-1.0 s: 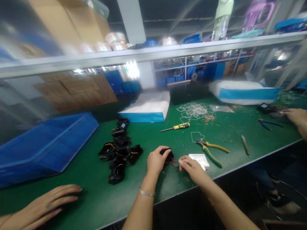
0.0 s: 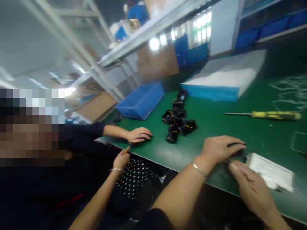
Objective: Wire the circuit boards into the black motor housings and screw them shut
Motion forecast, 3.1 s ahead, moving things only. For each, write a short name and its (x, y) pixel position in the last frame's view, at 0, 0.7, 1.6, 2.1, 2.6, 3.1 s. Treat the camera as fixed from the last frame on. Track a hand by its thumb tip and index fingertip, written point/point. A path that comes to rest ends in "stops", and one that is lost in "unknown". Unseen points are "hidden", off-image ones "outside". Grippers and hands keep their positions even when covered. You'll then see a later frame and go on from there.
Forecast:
black motor housing: hidden (241, 150) (230, 139) (224, 138) (210, 129) (206, 133)
white circuit board module with wires: (271, 172) (271, 172) (300, 176) (269, 166) (273, 180) (296, 180)
right hand: (230, 166)/(229, 173) (237, 172)/(244, 188) (247, 156)/(248, 146) (219, 150)/(220, 157) (270, 143)/(257, 153) outside

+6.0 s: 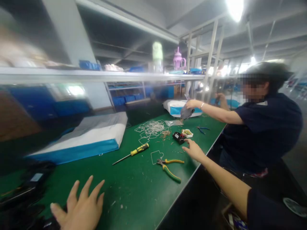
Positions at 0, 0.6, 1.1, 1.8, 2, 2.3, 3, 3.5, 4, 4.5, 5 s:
black motor housing: (179, 137) (181, 130) (150, 153) (167, 181) (166, 178) (161, 178) (160, 179) (159, 178) (158, 181) stops
white circuit board module with wires: (188, 133) (170, 147) (143, 168) (140, 208) (132, 208) (131, 211) (123, 201) (126, 209) (131, 211) (121, 227) (131, 217)
pliers with yellow and green handles: (169, 167) (169, 167) (169, 167) (169, 167) (169, 167) (169, 167) (169, 167) (169, 167) (169, 168) (181, 173) (168, 198)
left hand: (100, 194)/(104, 181) (105, 193)/(110, 182) (114, 189)/(114, 173) (142, 224)/(140, 192) (135, 223)/(134, 193) (132, 227)/(133, 199) (126, 209)/(126, 204) (132, 220)/(137, 203) (144, 215)/(147, 196) (152, 199)/(151, 193) (158, 189)/(155, 181)
right hand: (184, 148)/(185, 141) (180, 132)/(184, 131) (153, 156)/(155, 152) (167, 188)/(162, 170) (170, 187)/(166, 179) (171, 184)/(165, 189) (167, 195)/(162, 192) (168, 196)/(159, 188) (170, 173)/(174, 158) (184, 171)/(180, 170) (172, 205)/(168, 196)

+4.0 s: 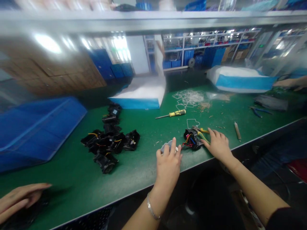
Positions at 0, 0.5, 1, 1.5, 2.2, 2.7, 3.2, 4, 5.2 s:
black motor housing: (193, 139) (193, 139) (193, 139) (193, 139) (193, 139) (193, 139) (193, 139) (193, 139) (212, 122)
white circuit board module with wires: (169, 149) (162, 154) (166, 153) (163, 154) (163, 154) (163, 155) (163, 154) (162, 155) (158, 152)
pliers with yellow and green handles: (203, 134) (218, 141) (203, 153) (201, 152) (197, 151) (198, 150) (197, 149) (197, 149) (211, 134)
left hand: (180, 155)/(182, 145) (187, 148)/(185, 145) (190, 145)/(188, 138) (185, 144)/(185, 143) (185, 144)/(185, 143) (185, 144)/(185, 143) (185, 145)/(185, 144) (183, 143)/(183, 144) (178, 148)/(180, 147)
right hand: (203, 138)/(209, 128) (221, 141)/(214, 139) (205, 159)/(199, 153) unknown

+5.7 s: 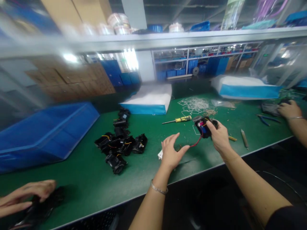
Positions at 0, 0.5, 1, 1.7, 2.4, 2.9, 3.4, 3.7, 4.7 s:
black motor housing: (205, 127) (167, 137) (172, 140) (153, 136) (161, 140) (165, 140) (165, 140) (166, 141) (172, 138)
white circuit board module with wires: (162, 155) (171, 159) (174, 161) (167, 158) (167, 160) (169, 167) (170, 165) (179, 164) (179, 167)
left hand: (186, 148)/(179, 135) (167, 139)/(168, 130) (173, 140)/(173, 132) (145, 131)/(154, 129) (149, 134)/(160, 132) (162, 134)/(163, 133) unknown
right hand: (208, 122)/(206, 122) (176, 135)/(176, 131) (173, 143)/(175, 142) (175, 159)/(178, 165) (169, 150)/(174, 156) (170, 161)/(181, 174) (181, 146)/(181, 159) (189, 137)/(186, 143) (189, 143)/(190, 158)

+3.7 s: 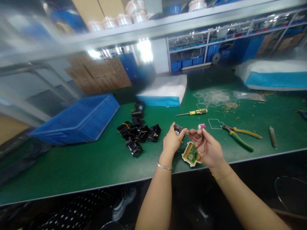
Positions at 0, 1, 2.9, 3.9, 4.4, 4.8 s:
black motor housing: (178, 132) (185, 130) (178, 134) (176, 136) (181, 135) (181, 133)
white circuit board module with wires: (191, 155) (190, 158) outside hidden hidden hidden
left hand: (186, 130)/(175, 123) (189, 128)/(188, 127) (179, 122)/(176, 123) (178, 123)/(176, 125) (181, 125)/(179, 127) (183, 125)/(180, 126)
right hand: (203, 129)/(200, 135) (203, 136)/(202, 150) outside (225, 137)/(226, 129) unknown

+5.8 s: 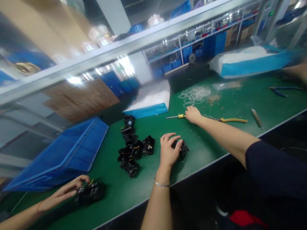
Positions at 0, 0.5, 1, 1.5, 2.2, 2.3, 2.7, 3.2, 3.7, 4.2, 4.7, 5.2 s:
yellow and black screwdriver: (182, 116) (216, 156) (211, 175) (211, 173) (212, 175) (211, 176) (210, 173) (211, 164) (214, 164) (215, 159) (216, 155) (216, 153)
left hand: (181, 142)/(181, 139) (181, 136)/(181, 144) (180, 135)/(179, 138) (179, 136)/(178, 138) (180, 135)/(179, 140) (179, 135)/(179, 141) (178, 136)/(179, 142) (177, 136)/(178, 141) (177, 135)/(178, 141) stops
right hand: (184, 110)/(184, 112) (223, 162)/(214, 158) (219, 179)/(210, 172) (218, 178)/(209, 171) (218, 179)/(209, 176) (217, 179)/(208, 174) (213, 180)/(207, 167) (218, 175)/(207, 159) (223, 168)/(215, 170) (227, 166)/(219, 155) (226, 164)/(220, 150) (230, 161)/(225, 149)

